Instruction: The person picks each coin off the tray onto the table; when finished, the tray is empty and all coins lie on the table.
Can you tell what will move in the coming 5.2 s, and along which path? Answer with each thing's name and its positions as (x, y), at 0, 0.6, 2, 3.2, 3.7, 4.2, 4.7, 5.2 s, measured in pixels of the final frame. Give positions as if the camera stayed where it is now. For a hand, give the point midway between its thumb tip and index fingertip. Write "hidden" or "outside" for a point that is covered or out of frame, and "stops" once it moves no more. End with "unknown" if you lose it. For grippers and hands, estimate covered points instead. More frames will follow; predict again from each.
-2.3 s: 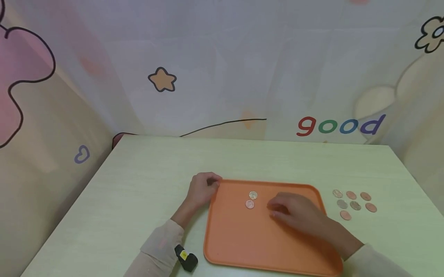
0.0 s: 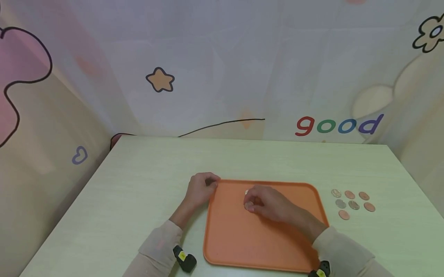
copper coin: (248, 205) (251, 207) (273, 194) (331, 206) (365, 215) (362, 218) (359, 218) (358, 217)
right hand: (247, 203) (248, 203) (268, 190) (322, 202) (352, 211) (353, 211) (349, 212) (349, 213)

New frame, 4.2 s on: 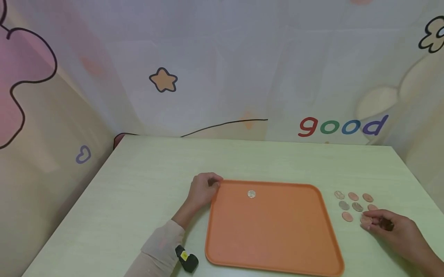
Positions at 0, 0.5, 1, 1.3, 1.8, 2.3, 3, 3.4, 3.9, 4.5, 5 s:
right hand: (357, 213) (353, 214) (352, 214) (352, 214) (355, 211) (343, 213) (288, 198) (266, 195) (252, 190) (251, 193) (250, 193)

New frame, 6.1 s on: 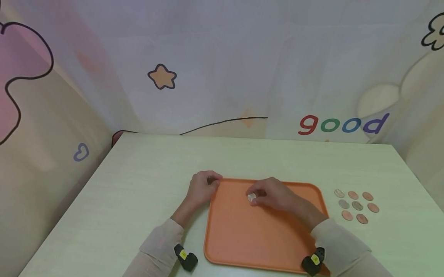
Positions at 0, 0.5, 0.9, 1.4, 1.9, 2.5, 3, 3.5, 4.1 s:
silver coin: (252, 198) (254, 197) (256, 193) (267, 189) (290, 187) (336, 196) (374, 208) (382, 220) hidden
right hand: (249, 196) (250, 195) (253, 191) (264, 187) (287, 185) (328, 194) (363, 206) (372, 214) unknown

